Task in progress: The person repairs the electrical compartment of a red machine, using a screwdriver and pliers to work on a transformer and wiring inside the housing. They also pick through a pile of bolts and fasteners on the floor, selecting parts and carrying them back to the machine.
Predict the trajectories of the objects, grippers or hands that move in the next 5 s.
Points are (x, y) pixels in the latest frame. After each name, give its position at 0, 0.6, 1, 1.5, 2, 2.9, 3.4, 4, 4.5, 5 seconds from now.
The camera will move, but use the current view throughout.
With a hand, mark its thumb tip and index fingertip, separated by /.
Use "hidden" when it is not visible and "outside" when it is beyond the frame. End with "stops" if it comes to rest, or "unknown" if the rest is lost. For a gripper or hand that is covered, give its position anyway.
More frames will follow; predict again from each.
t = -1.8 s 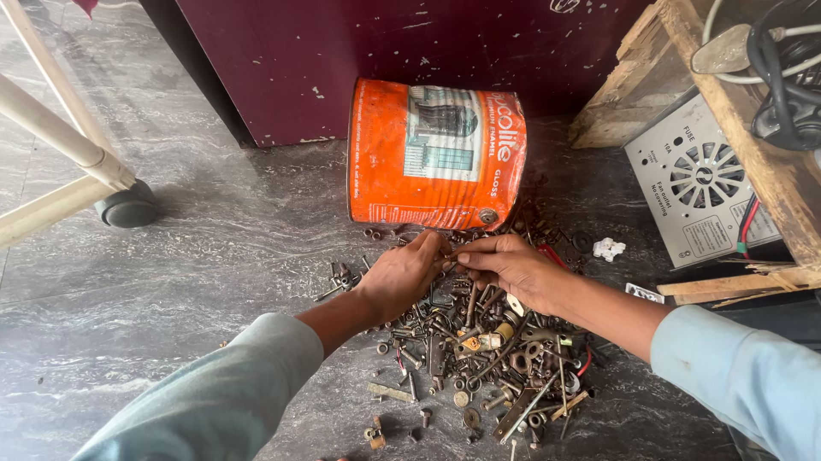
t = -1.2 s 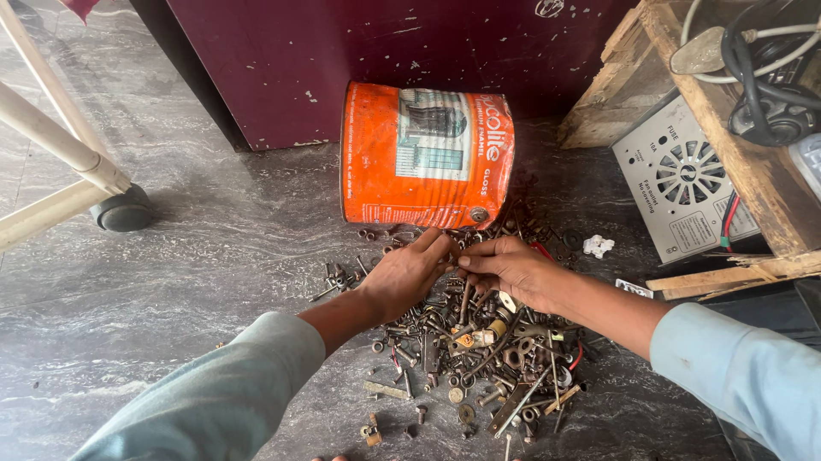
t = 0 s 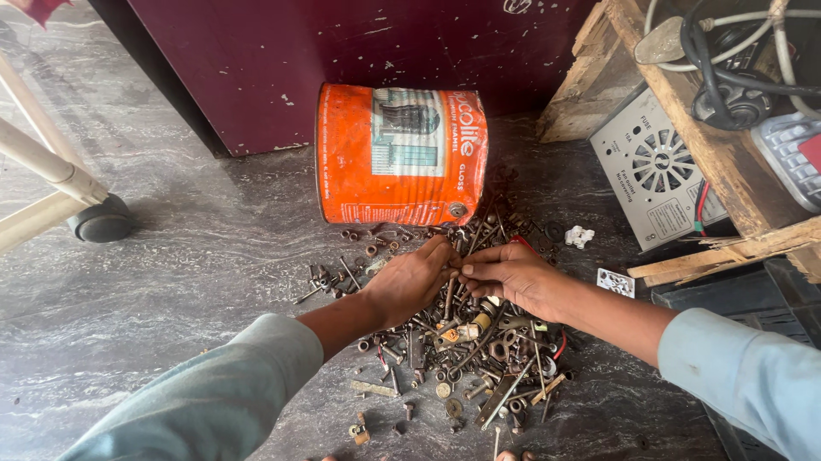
red-handled screwdriver: (522, 243) (552, 291) (519, 223) (511, 115) outside outside hidden hidden hidden hidden
small metal screw: (455, 270) (450, 261) (444, 214) (435, 148) hidden hidden hidden hidden hidden hidden
left hand: (454, 275)/(451, 264) (448, 261)/(442, 261) (453, 238)/(461, 227) (462, 144)/(465, 143) outside unknown
right hand: (468, 270)/(461, 270) (513, 272)/(519, 257) (538, 166)/(518, 163) (570, 60)/(556, 70) outside outside outside outside outside outside

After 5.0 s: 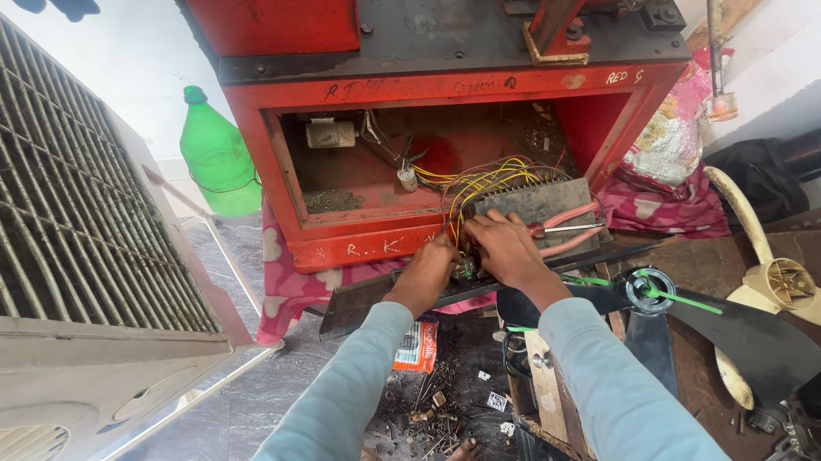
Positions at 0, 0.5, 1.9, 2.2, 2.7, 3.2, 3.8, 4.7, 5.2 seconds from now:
red-handled screwdriver: (544, 230) (544, 230) (544, 230) (544, 230) (544, 230) (544, 230) (544, 230) (544, 230) (486, 193)
right hand: (487, 253)/(471, 235) (488, 251)/(470, 231) (486, 250)/(472, 224) (486, 250)/(476, 234) (486, 252)/(471, 227) (486, 251)/(475, 233) (486, 251)/(475, 234) (481, 228)/(470, 211) (472, 153)/(478, 136)

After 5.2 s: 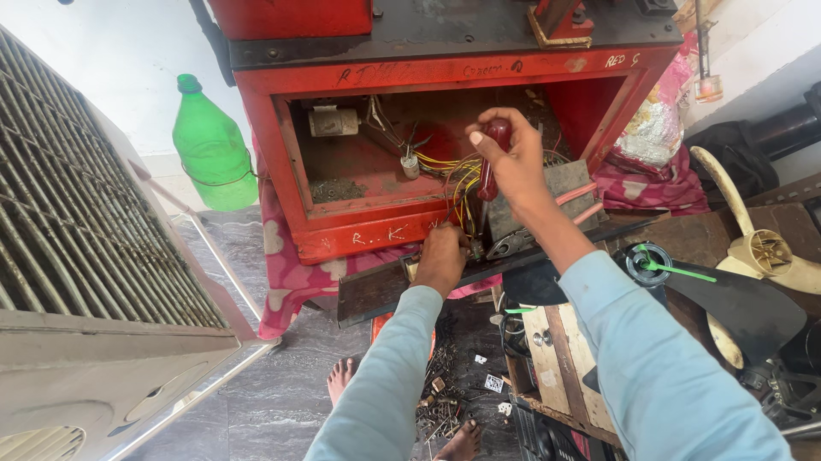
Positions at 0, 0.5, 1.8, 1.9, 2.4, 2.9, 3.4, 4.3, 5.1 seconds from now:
red-handled screwdriver: (490, 177) (490, 181) (481, 176) (482, 177) (488, 174) (476, 172) (472, 172) (465, 173) (463, 192)
left hand: (463, 252)/(467, 244) (462, 251)/(464, 241) (455, 248)/(459, 243) (457, 246)/(461, 241) (466, 236)/(462, 238) (471, 236)/(465, 231) (468, 236)/(465, 233) (463, 243)/(465, 237) (460, 248)/(463, 241)
right hand: (473, 139)/(479, 121) (484, 130)/(496, 118) (470, 134)/(480, 116) (474, 133)/(483, 116) (471, 137)/(500, 119) (465, 115)/(477, 101) (455, 122)/(472, 109) (445, 145)/(455, 110) (436, 144)/(455, 133)

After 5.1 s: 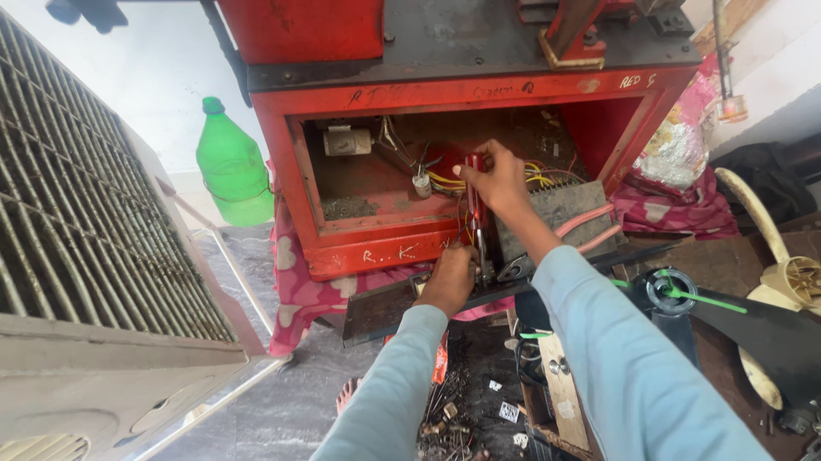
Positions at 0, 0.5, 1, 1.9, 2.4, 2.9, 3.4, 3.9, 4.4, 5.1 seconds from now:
left hand: (474, 268)/(477, 261) (436, 255)/(440, 248) (423, 266)/(417, 259) (425, 310)/(435, 300) (429, 309)/(435, 311) (431, 314)/(455, 300) (432, 313)/(451, 300) (415, 311)/(436, 295) (419, 313)/(443, 301) (427, 312)/(443, 300)
right hand: (449, 163)/(469, 153) (463, 160)/(475, 144) (491, 148)/(498, 145) (479, 192)/(495, 180) (487, 191)/(501, 183) (487, 198)/(501, 191) (486, 195)/(499, 188) (478, 190)/(491, 183) (477, 191)/(489, 183) (480, 206)/(495, 197)

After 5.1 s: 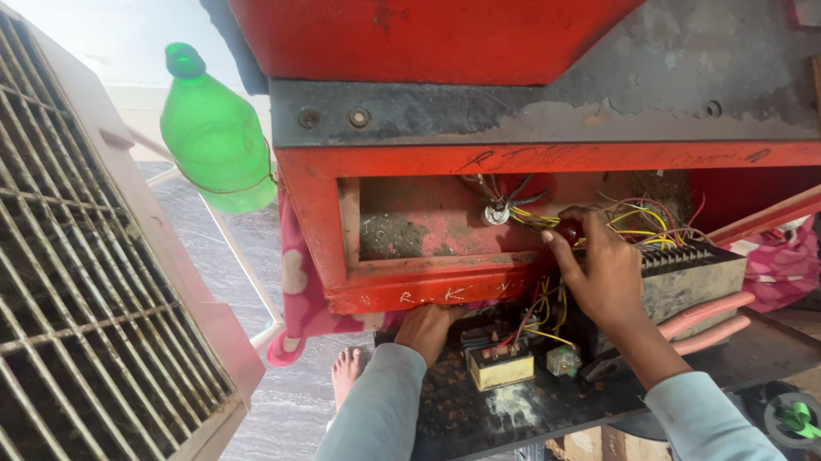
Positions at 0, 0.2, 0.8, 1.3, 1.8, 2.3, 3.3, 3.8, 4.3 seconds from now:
red-handled screwdriver: (546, 256) (545, 258) (548, 262) (546, 264) (548, 262) (546, 257) (542, 256) (531, 256) (526, 251)
left hand: (448, 321)/(467, 306) (451, 323)/(476, 304) (460, 328)/(489, 318) (449, 339)/(474, 324) (460, 334)/(469, 326) (455, 330)/(454, 326) (437, 328)/(429, 326) (450, 315)/(435, 307) (416, 314)/(414, 315)
right hand: (550, 233)/(570, 220) (549, 234)/(570, 225) (550, 237)/(571, 227) (552, 236)/(575, 230) (552, 233)/(573, 227) (549, 229)/(570, 223) (546, 225)/(568, 214) (530, 234)/(548, 219) (526, 227)/(544, 215)

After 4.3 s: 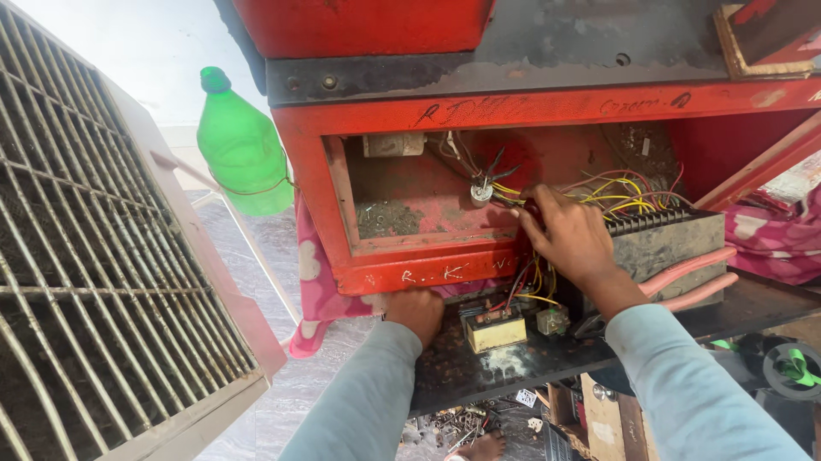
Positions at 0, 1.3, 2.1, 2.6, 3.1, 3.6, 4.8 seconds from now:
left hand: (429, 312)/(428, 314) (447, 301)/(459, 298) (433, 297)/(440, 295) (499, 282)/(501, 274) (529, 295)/(531, 286) (537, 302)/(551, 288) (527, 307)/(520, 301)
right hand: (520, 212)/(536, 200) (509, 217)/(523, 205) (499, 222)/(511, 208) (507, 196)/(521, 168) (530, 190)/(546, 173) (527, 198)/(538, 183) (526, 196)/(540, 184)

